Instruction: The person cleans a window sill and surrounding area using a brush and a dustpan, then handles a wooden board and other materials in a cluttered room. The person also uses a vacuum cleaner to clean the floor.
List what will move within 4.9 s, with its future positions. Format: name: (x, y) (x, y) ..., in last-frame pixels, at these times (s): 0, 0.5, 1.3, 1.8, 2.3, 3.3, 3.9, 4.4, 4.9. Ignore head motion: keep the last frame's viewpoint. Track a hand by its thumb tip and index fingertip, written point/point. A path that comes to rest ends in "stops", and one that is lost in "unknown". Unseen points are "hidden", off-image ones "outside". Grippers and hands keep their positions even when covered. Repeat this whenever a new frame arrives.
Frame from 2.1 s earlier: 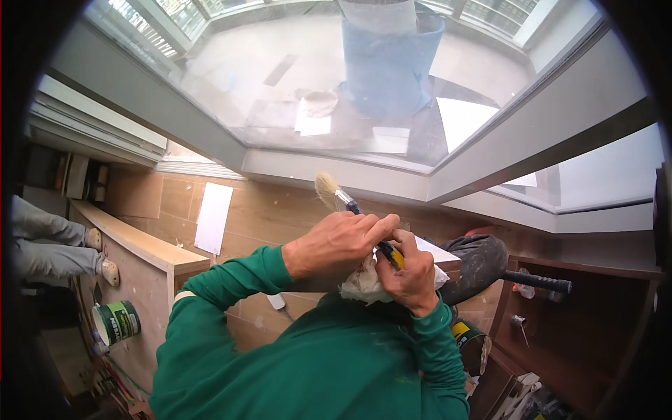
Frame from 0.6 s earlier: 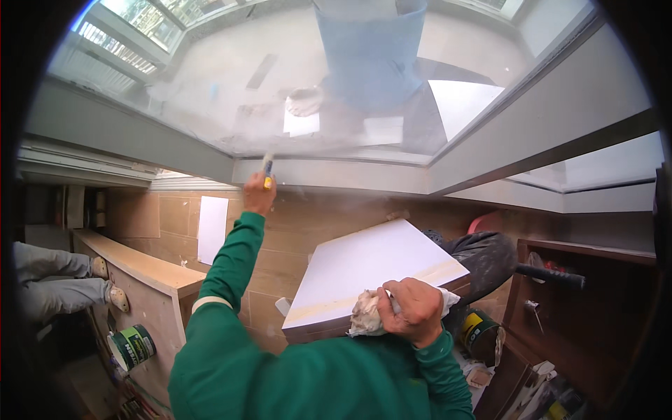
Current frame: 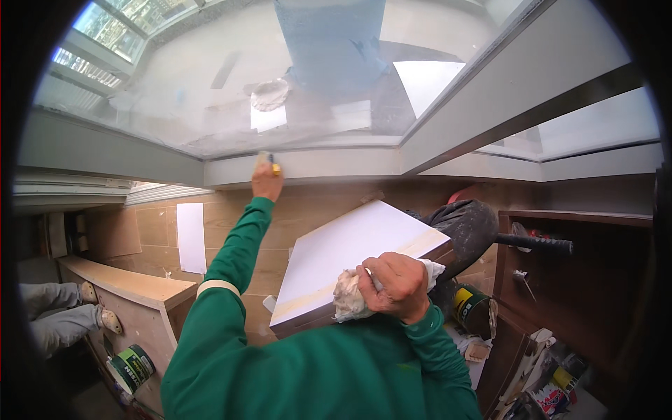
paintbrush with blue and yellow handle: (271, 163) (311, 157) (375, 161) (374, 150) (372, 171) (359, 169) (249, 308) (250, 281) (209, 217)
crumpled white rag: (354, 294) (355, 303) (355, 298) (349, 300) (352, 297) (355, 301) (402, 305) (420, 277) (423, 280)
left hand: (272, 167)/(268, 170) (325, 159)/(318, 164) (379, 153)/(376, 160) (377, 145)/(373, 146) (374, 152)/(368, 152) (359, 163)/(358, 163) (264, 306)/(261, 292) (263, 280)/(266, 270) (207, 215)/(204, 213)
right hand: (365, 268)/(377, 275) (366, 275)/(374, 280) (363, 273)/(376, 279) (361, 274)/(372, 278) (363, 272)/(372, 274) (361, 274)/(371, 278) (431, 274)/(441, 260) (423, 237)/(423, 216) (433, 240)/(430, 221)

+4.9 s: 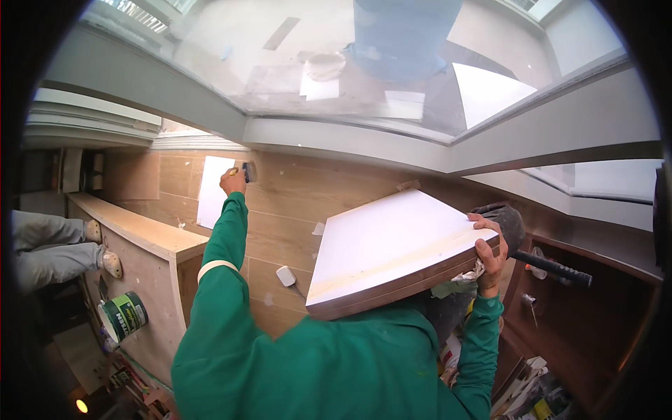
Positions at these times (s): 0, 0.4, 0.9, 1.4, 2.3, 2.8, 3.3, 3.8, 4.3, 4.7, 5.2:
paintbrush with blue and yellow handle: (244, 172) (240, 154) (354, 178) (361, 167) (352, 186) (322, 171) (336, 178) (354, 188) (292, 201) (300, 181) (259, 150)
crumpled white rag: (460, 280) (470, 278) (466, 279) (462, 282) (460, 281) (454, 282) (457, 283) (457, 284) (447, 253) (432, 238) (410, 202)
stack of white boards with brown edges: (397, 252) (397, 248) (399, 251) (402, 257) (400, 256) (400, 259) (406, 259) (399, 254) (378, 229) (362, 215) (329, 186)
left hand: (242, 170)/(239, 168) (240, 161)/(236, 155) (350, 182)/(347, 176) (368, 178)/(364, 178) (341, 189)/(339, 188) (342, 182)/(338, 182) (327, 180)/(324, 184) (340, 189)/(340, 192) (280, 221)/(284, 213) (277, 195)/(282, 189) (236, 157)/(241, 152)
right hand: (480, 244)/(479, 225) (483, 247)/(481, 226) (481, 248)/(479, 227) (480, 245)/(478, 229) (480, 244)/(477, 227) (480, 242)/(478, 229) (476, 245)/(475, 231) (477, 243)/(475, 230) (474, 196)/(469, 191) (462, 179)/(460, 177) (448, 145)/(440, 148)

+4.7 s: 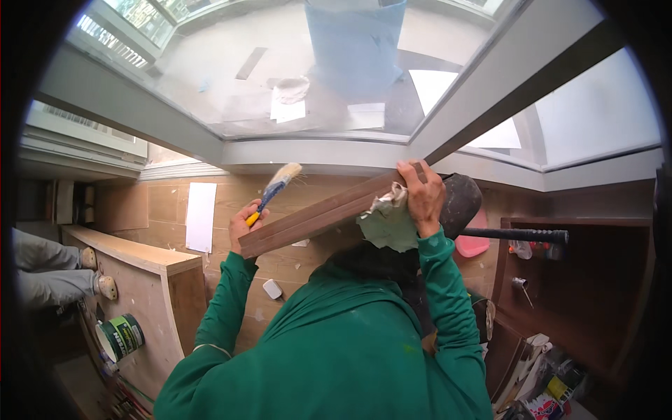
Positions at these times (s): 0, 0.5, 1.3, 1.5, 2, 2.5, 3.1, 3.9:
paintbrush with blue and yellow handle: (271, 192) (233, 168) (194, 202) (211, 158) hidden hidden (280, 212) (408, 187)
crumpled white rag: (388, 220) (360, 189) (336, 169) (336, 171) (341, 179) (335, 161) (367, 290) (423, 344)
stack of white boards with brown edges: (326, 212) (293, 188) (280, 168) (281, 166) (288, 145) (279, 136) (326, 144) (326, 144)
left hand: (251, 206)/(257, 201) (213, 175)/(218, 171) (196, 196)/(196, 191) (205, 176)/(208, 174) (205, 136)/(214, 134) (206, 121)/(214, 123) (268, 217)/(273, 220) (418, 197)/(411, 199)
right hand: (405, 161)/(406, 162) (382, 132)/(382, 139) (352, 116)/(360, 128) (353, 116)/(364, 126) (340, 130)/(361, 117) (341, 123)/(364, 106) (353, 241)/(360, 211) (449, 327)/(444, 329)

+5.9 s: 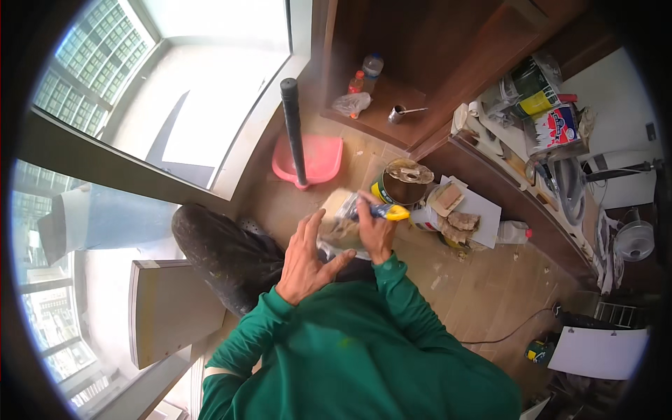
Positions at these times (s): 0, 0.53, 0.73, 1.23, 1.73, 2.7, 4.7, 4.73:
paintbrush with blue and yellow handle: (364, 209) (375, 203) (375, 202) (362, 174) (378, 149) (300, 110) (298, 62) (302, 57)
crumpled white rag: (338, 237) (253, 199) (246, 150) (285, 114) (234, 145) (227, 157) (238, 155) (240, 155)
pink dustpan with long black handle: (308, 159) (308, 159) (308, 159) (312, 150) (299, 184) (282, 179) stops
left hand: (348, 251)/(322, 211) (265, 209)/(265, 196) (253, 156)/(248, 137) (295, 115)/(289, 111) (245, 144)/(242, 138) (237, 161)/(228, 145) (243, 164)/(238, 144) (244, 163)/(239, 144)
right hand: (359, 202)/(361, 193) (382, 198)/(383, 191) (378, 199)/(381, 192) (364, 173)/(367, 168) (372, 147)/(378, 145) (302, 117)/(303, 110) (299, 57)/(302, 59) (301, 53)/(303, 54)

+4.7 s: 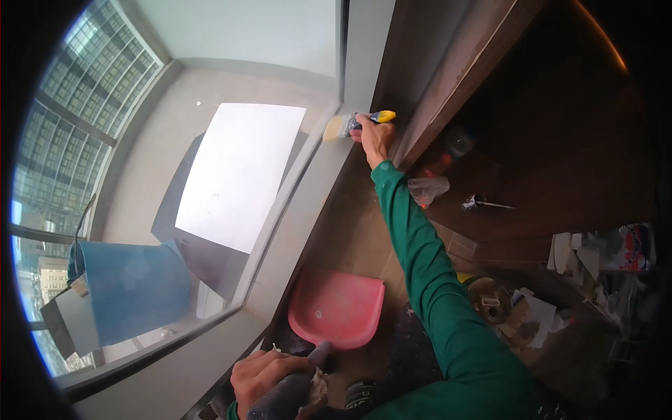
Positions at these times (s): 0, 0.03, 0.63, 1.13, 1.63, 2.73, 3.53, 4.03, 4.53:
paintbrush with blue and yellow handle: (358, 123) (364, 115) (364, 128) (310, 222) (274, 297) (250, 312) (285, 277) (323, 219) (296, 222)
crumpled white rag: (314, 390) (317, 391) (321, 383) (342, 381) (291, 380) (302, 385) (293, 388) stops
pink dustpan with long black handle: (336, 308) (338, 309) (336, 311) (315, 326) (298, 339) (299, 350) (303, 336) (315, 330) (315, 330)
left hand: (324, 401)/(309, 369) (327, 402)/(312, 370) (321, 388)/(311, 368) (353, 380)/(336, 365) (366, 384)/(347, 371) (377, 388)/(359, 377) (371, 393)/(355, 378) stops
right hand: (361, 116)/(363, 117) (363, 110)/(366, 111) (358, 124)/(359, 125) (313, 225)/(309, 218) (266, 294)/(267, 291) (258, 316)/(254, 308) (283, 278)/(282, 274) (329, 223)/(322, 216) (299, 225)/(294, 219)

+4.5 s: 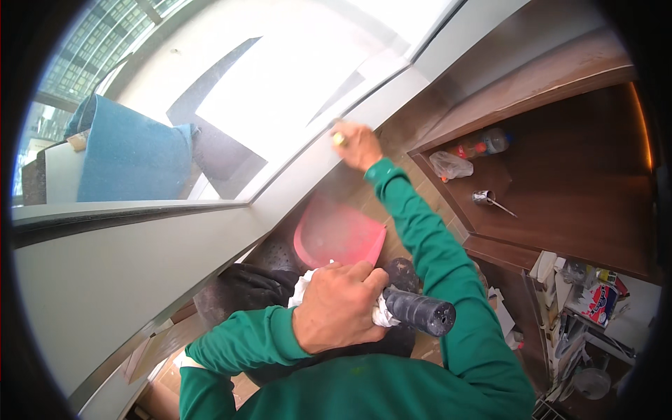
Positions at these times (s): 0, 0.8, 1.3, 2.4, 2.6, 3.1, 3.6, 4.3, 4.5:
paintbrush with blue and yellow handle: (338, 138) (297, 209) (292, 187) (283, 186) (277, 191) (278, 190) (341, 151) (400, 185) (413, 131)
crumpled white rag: (303, 289) (303, 288) (305, 291) (308, 288) (307, 289) (305, 289) (310, 290) (354, 285) (346, 286)
pink dustpan with long black handle: (338, 235) (319, 241) (316, 242) (310, 239) (311, 240) (313, 244) (340, 240) (393, 226) (395, 213)
left hand: (381, 312)/(379, 288) (377, 315)/(375, 291) (379, 316)/(376, 291) (379, 318)/(378, 291) (380, 318)/(379, 293) (381, 316)/(378, 292) (384, 313)/(379, 290) (362, 289)/(357, 267) (356, 285)/(349, 263)
right hand: (340, 140)/(338, 134) (306, 196)/(304, 193) (294, 183)/(293, 184) (289, 175)/(289, 176) (277, 180)/(277, 179) (280, 193)/(281, 190) (328, 167)/(330, 161) (406, 184)/(407, 179) (412, 133)/(419, 131)

